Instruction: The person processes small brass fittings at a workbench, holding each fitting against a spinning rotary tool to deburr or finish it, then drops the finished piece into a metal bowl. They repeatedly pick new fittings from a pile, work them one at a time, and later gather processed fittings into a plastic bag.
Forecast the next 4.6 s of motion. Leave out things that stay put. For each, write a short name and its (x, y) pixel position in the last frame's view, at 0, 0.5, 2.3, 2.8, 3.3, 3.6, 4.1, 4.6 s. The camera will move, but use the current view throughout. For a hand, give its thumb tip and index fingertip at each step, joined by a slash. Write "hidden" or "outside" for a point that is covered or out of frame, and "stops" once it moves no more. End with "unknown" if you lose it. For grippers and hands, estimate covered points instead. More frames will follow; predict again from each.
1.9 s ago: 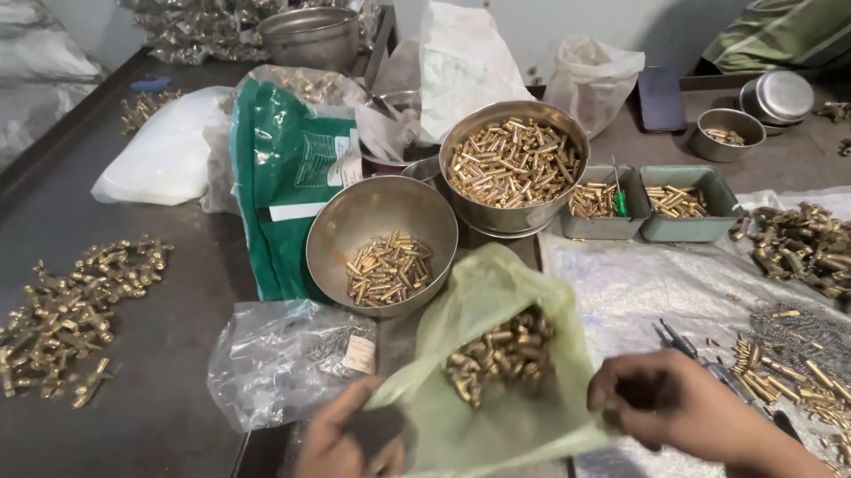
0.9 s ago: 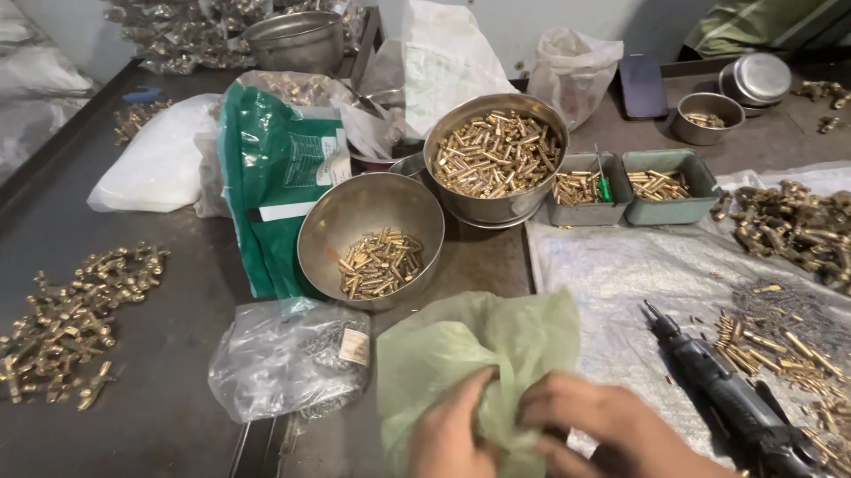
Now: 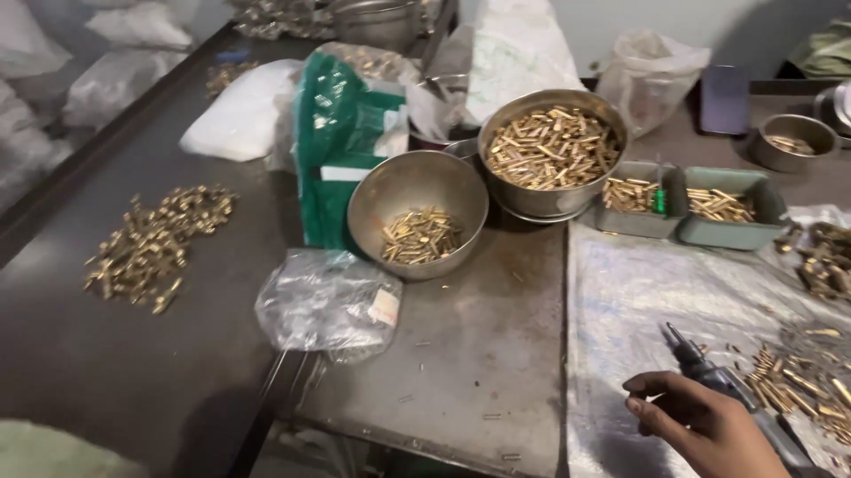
light green plastic bag of fittings: (229, 469) outside hidden hidden hidden hidden hidden hidden
black electric rotary tool: (738, 396) (738, 396) (738, 396) (738, 396) (696, 386) (624, 297) (212, 246) hidden
right hand: (631, 402)/(632, 391) (619, 387)/(618, 369) (576, 423)/(573, 403) (727, 446)/(761, 424) unknown

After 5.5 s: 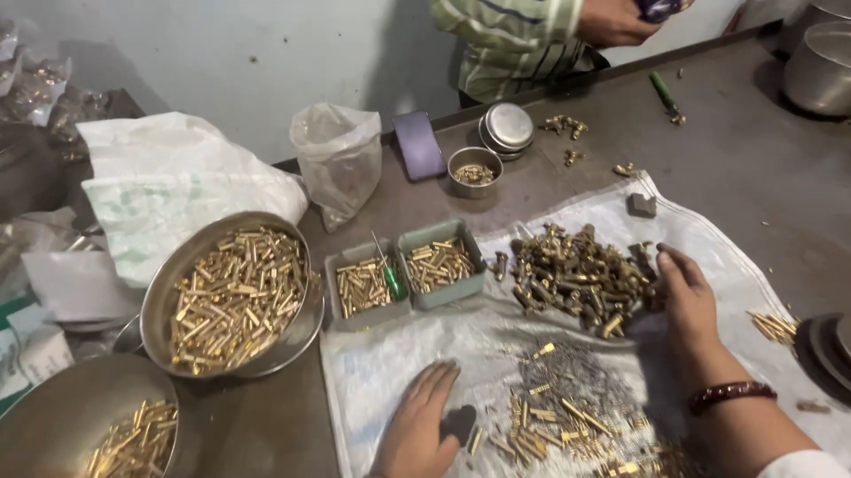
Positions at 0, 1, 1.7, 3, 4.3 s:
pile of dark brass fittings: (585, 276) (545, 319) (538, 382) (496, 379) (477, 349)
left hand: (450, 435)/(454, 368) (458, 406)/(440, 358) (434, 411)/(436, 348) (422, 376)/(411, 336) outside
right hand: (662, 260)/(658, 249) (525, 231)/(531, 214) (573, 302)/(565, 283) (541, 307)/(513, 297) outside/(485, 460)

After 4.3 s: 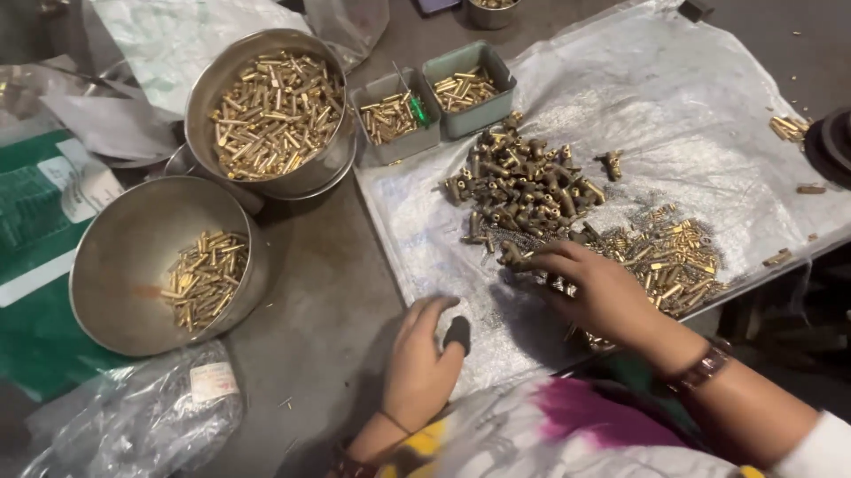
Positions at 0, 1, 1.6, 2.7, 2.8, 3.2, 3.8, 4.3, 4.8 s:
flanged brass fitting: hidden (511, 315) (459, 285) (483, 293) (476, 287) (476, 291) (479, 296) (485, 299) (486, 302)
dark blue-grey rag: hidden (743, 37) (743, 37) (743, 37) (743, 37) (743, 37) (410, 230) (591, 147) hidden
left hand: (453, 339)/(454, 302) (524, 327)/(535, 301) (465, 296)/(478, 279) (488, 312)/(499, 287) (486, 301)/(495, 285) (474, 314)/(492, 291) (484, 314)/(500, 293) stops
right hand: (545, 295)/(534, 262) (558, 279)/(553, 265) (504, 269)/(501, 249) (510, 272)/(494, 251) (506, 245)/(505, 228) (514, 272)/(502, 254) (505, 208)/(516, 187) (683, 91)/(701, 67) unknown

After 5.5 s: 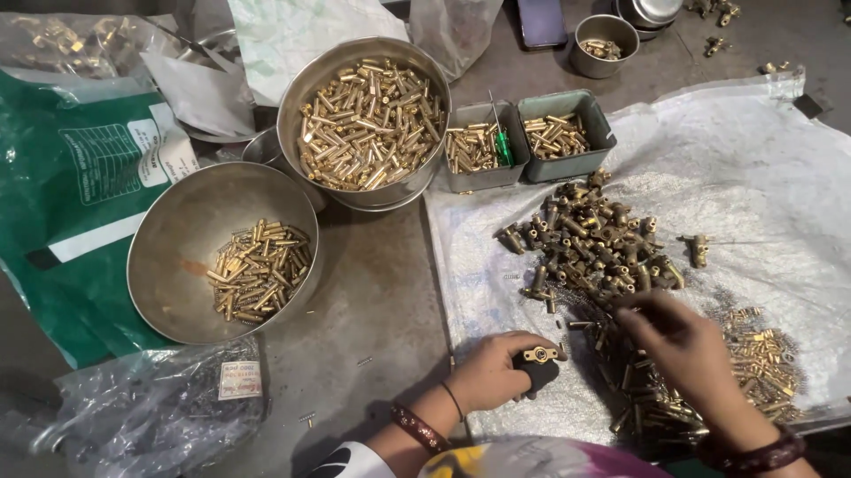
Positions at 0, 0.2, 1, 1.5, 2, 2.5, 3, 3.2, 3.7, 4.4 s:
flanged brass fitting: (540, 355) (541, 355) (521, 337) (527, 337) (532, 343) stops
left hand: (551, 373)/(559, 355) (547, 375)/(559, 357) (535, 353)/(542, 344) (521, 364)/(543, 333) (524, 367)/(542, 343) (536, 371)/(553, 358) (541, 369)/(554, 357) (546, 369)/(554, 358) (539, 372)/(553, 360) (529, 369)/(546, 349)
right hand: (625, 322)/(623, 306) (576, 371)/(572, 343) (586, 330)/(586, 311) (564, 343)/(564, 319) (566, 334)/(564, 320) (551, 299)/(564, 287) (566, 307)/(562, 292) (565, 307)/(566, 290) (584, 310)/(587, 289) (600, 325)/(604, 299)

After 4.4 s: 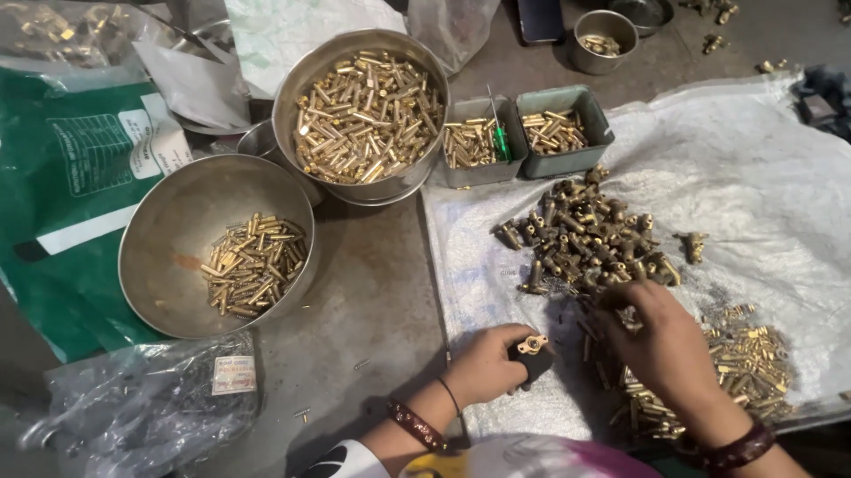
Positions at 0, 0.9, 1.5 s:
left hand: (529, 366)/(546, 346) (538, 380)/(555, 363) (551, 368)/(555, 372)
right hand: (601, 322)/(604, 295) (563, 344)/(565, 342) (555, 350)/(549, 342)

